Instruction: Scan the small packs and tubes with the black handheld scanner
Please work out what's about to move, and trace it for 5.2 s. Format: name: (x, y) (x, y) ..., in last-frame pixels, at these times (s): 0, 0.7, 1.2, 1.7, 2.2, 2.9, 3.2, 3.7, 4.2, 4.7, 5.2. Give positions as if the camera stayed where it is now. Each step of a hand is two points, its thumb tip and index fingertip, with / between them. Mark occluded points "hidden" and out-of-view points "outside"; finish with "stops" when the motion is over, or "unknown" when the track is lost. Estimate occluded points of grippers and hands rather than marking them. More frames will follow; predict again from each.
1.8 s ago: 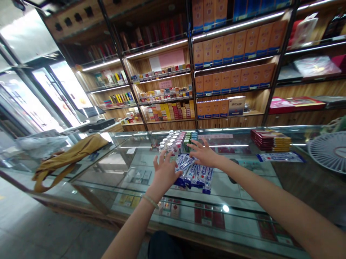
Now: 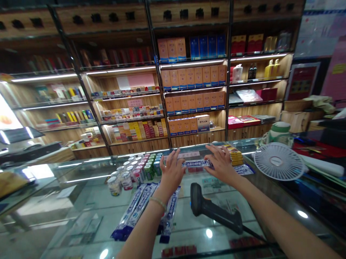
black handheld barcode scanner: (212, 209) (212, 209) (212, 209) (212, 209) (212, 209) (210, 206) (212, 192) (214, 189) (211, 193) (207, 200) (208, 204)
left hand: (185, 167)/(184, 162) (184, 167)/(185, 165) (192, 173)/(190, 165) (190, 173)/(189, 166) (188, 171)/(188, 164) (188, 171)/(187, 164) stops
right hand: (205, 165)/(205, 161) (205, 164)/(205, 165) (204, 164)/(204, 167) (202, 165)/(203, 164) (201, 191)/(202, 175) (206, 211)/(206, 200) (212, 203)/(211, 191) (213, 204)/(211, 192) (213, 204)/(213, 198) (207, 205)/(207, 196) (202, 215)/(205, 198)

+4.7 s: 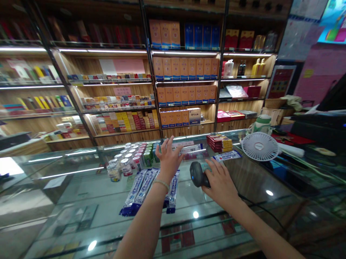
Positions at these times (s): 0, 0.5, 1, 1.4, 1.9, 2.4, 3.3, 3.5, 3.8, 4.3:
blue and white candy pack: (189, 149) (190, 150) (191, 150) (192, 152) (195, 151) (197, 152) (197, 150) (204, 146) (223, 145) (232, 150)
black handheld barcode scanner: (203, 179) (203, 183) (206, 186) stops
left hand: (183, 154)/(183, 148) (184, 155)/(183, 149) (184, 155)/(184, 149) (187, 157)/(185, 150) (190, 156)/(187, 156) (190, 156)/(189, 150) (189, 155)/(188, 150) (194, 152)/(195, 146) (210, 150)/(211, 146) (222, 153)/(223, 149)
right hand: (204, 183)/(204, 175) (199, 191)/(202, 178) (204, 159)/(201, 148) (201, 154)/(201, 150) (204, 151)/(205, 150) (206, 151)/(205, 152) (206, 152)/(208, 148) (213, 148)/(215, 142) (230, 146)/(231, 141) (239, 152)/(237, 148)

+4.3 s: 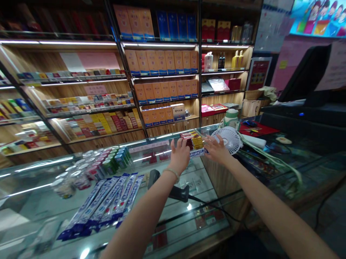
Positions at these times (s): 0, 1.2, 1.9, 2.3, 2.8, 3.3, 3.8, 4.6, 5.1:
blue and white candy pack: (109, 213) (109, 213) (109, 213) (109, 213) (109, 213) (109, 213) (109, 213) (109, 205) (111, 183)
left hand: (188, 156)/(189, 151) (187, 156)/(188, 154) (188, 159)/(187, 144) (172, 158)/(172, 147) (130, 173)/(129, 163) (112, 193)/(111, 184) (128, 211)/(121, 200) (124, 207)/(121, 206) (115, 185)/(117, 186)
right hand: (206, 152)/(203, 148) (207, 152)/(205, 150) (201, 155)/(197, 144) (183, 158)/(179, 148) (153, 167)/(150, 157) (132, 180)/(128, 173) (137, 184)/(129, 187) (136, 180)/(132, 182) (145, 166)/(143, 164)

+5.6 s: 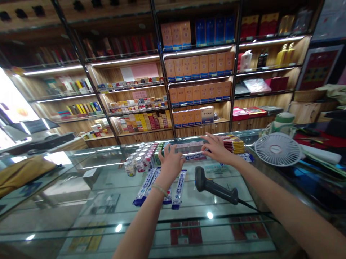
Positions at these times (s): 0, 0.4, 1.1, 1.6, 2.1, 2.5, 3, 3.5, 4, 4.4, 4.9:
black handheld barcode scanner: (213, 187) (213, 187) (213, 187) (213, 187) (213, 187) (213, 187) (213, 187) (213, 187) (212, 184) (214, 172) (215, 171)
left hand: (183, 159)/(183, 158) (193, 157)/(192, 150) (191, 159)/(189, 154) (191, 158)/(189, 159) (194, 160)/(193, 155) (192, 159)/(192, 153) stops
right hand: (203, 152)/(203, 153) (204, 150)/(205, 151) (204, 157)/(203, 151) (205, 155)/(205, 155) (204, 156)/(205, 158) (203, 158)/(203, 151) (204, 156)/(203, 151) (202, 183)/(203, 162) (207, 190)/(210, 181) (214, 182)/(213, 171) (214, 181)/(213, 170)

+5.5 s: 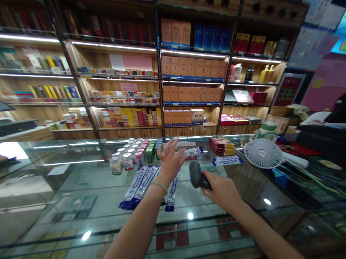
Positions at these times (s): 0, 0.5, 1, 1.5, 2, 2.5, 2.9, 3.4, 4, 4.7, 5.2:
blue and white candy pack: (191, 152) (191, 153) (192, 152) (192, 153) (195, 152) (195, 153) (197, 152) (200, 149) (234, 150) (236, 156) (234, 156)
black handheld barcode scanner: (202, 179) (202, 182) (206, 187) stops
left hand: (186, 157)/(185, 151) (186, 157)/(185, 151) (187, 157)/(185, 152) (187, 158)/(186, 152) (188, 156)/(188, 153) (188, 157)/(186, 151) (188, 156)/(186, 151) (191, 155)/(189, 151) (222, 155)/(222, 148) (224, 160)/(226, 156) (223, 161)/(224, 156)
right hand: (205, 186)/(202, 176) (200, 187)/(201, 178) (203, 163)/(201, 152) (201, 154)/(198, 152) (202, 153)/(201, 153) (204, 152)/(203, 153) (203, 156)/(204, 149) (209, 151)/(208, 146) (240, 152)/(238, 147) (243, 159)/(239, 157) (243, 160)/(239, 156)

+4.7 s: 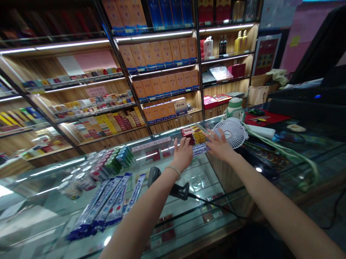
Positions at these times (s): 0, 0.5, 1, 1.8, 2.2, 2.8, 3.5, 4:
blue and white candy pack: (200, 149) (198, 149) (195, 157) stops
blue and white candy pack: (135, 194) (135, 194) (135, 194) (135, 194) (135, 194) (135, 194) (141, 197) (134, 182)
left hand: (191, 155)/(193, 150) (190, 155)/(191, 149) (187, 157)/(186, 142) (129, 171)/(125, 162) (118, 191)/(113, 182) (138, 214)/(128, 202) (134, 213)/(131, 214) (118, 197)/(119, 198)
right hand: (209, 148)/(206, 147) (210, 149)/(207, 146) (198, 155)/(194, 143) (147, 170)/(142, 157) (135, 187)/(127, 173) (143, 190)/(133, 188) (147, 185)/(143, 185) (144, 172)/(144, 170)

